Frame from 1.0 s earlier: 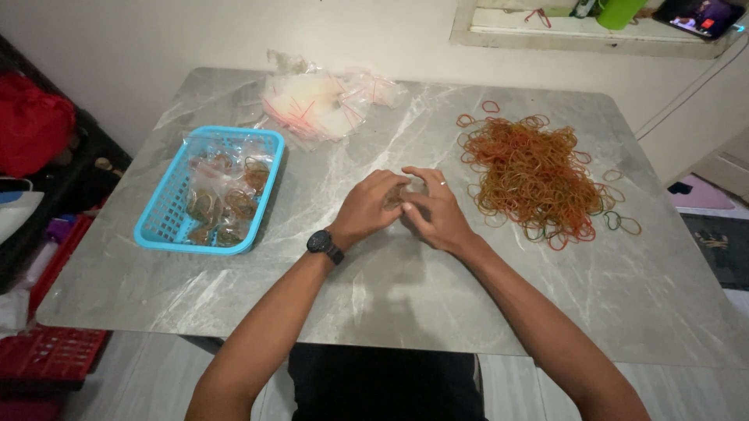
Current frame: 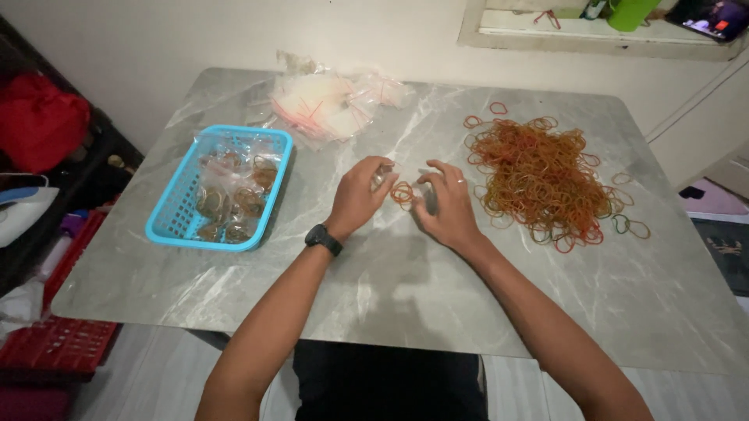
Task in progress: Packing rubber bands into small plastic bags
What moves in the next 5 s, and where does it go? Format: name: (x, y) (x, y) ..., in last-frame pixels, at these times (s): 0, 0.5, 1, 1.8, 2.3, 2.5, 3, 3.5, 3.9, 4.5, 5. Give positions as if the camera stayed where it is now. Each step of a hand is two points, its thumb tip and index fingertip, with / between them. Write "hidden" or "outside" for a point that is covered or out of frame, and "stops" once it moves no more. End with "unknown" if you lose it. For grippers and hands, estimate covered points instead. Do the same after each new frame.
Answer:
small clear plastic bag: (382, 178) (376, 173) (381, 176) (397, 187) (401, 192) (404, 193) (404, 195) (379, 177) (381, 178) (390, 180) (403, 190)
left hand: (396, 177)/(393, 164) (392, 173)/(385, 162) (393, 178)/(387, 163) (400, 197)/(407, 174) (404, 203)/(415, 180) (405, 205)/(415, 184) (405, 198)/(413, 180) (394, 176)/(390, 165) (392, 178)/(388, 166) (395, 186)/(395, 169) (409, 199)/(412, 182)
right hand: (417, 201)/(421, 183) (415, 205)/(418, 203) (415, 205)/(419, 203) (418, 193)/(421, 194) (413, 197)/(414, 194) (410, 201)/(408, 198) (411, 201)/(409, 192) (407, 209)/(415, 194) (415, 203)/(416, 201) (421, 191)/(421, 190) (417, 191)/(418, 189)

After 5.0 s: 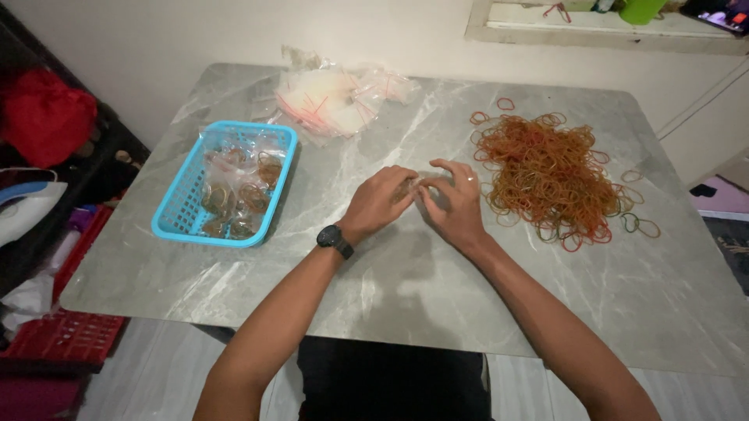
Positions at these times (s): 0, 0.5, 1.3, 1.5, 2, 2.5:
small clear plastic bag: (408, 187) (413, 189) (408, 186) (406, 186) (389, 176) (386, 170)
left hand: (415, 196)/(418, 179) (415, 201)/(421, 184) (409, 193)/(413, 174) (409, 194)/(414, 174) (403, 177)/(398, 160) (394, 176)/(389, 166)
right hand: (423, 187)/(424, 186) (410, 206)/(412, 200) (420, 191)/(419, 185) (417, 194)/(417, 180) (405, 214)/(415, 184) (417, 216)/(426, 220)

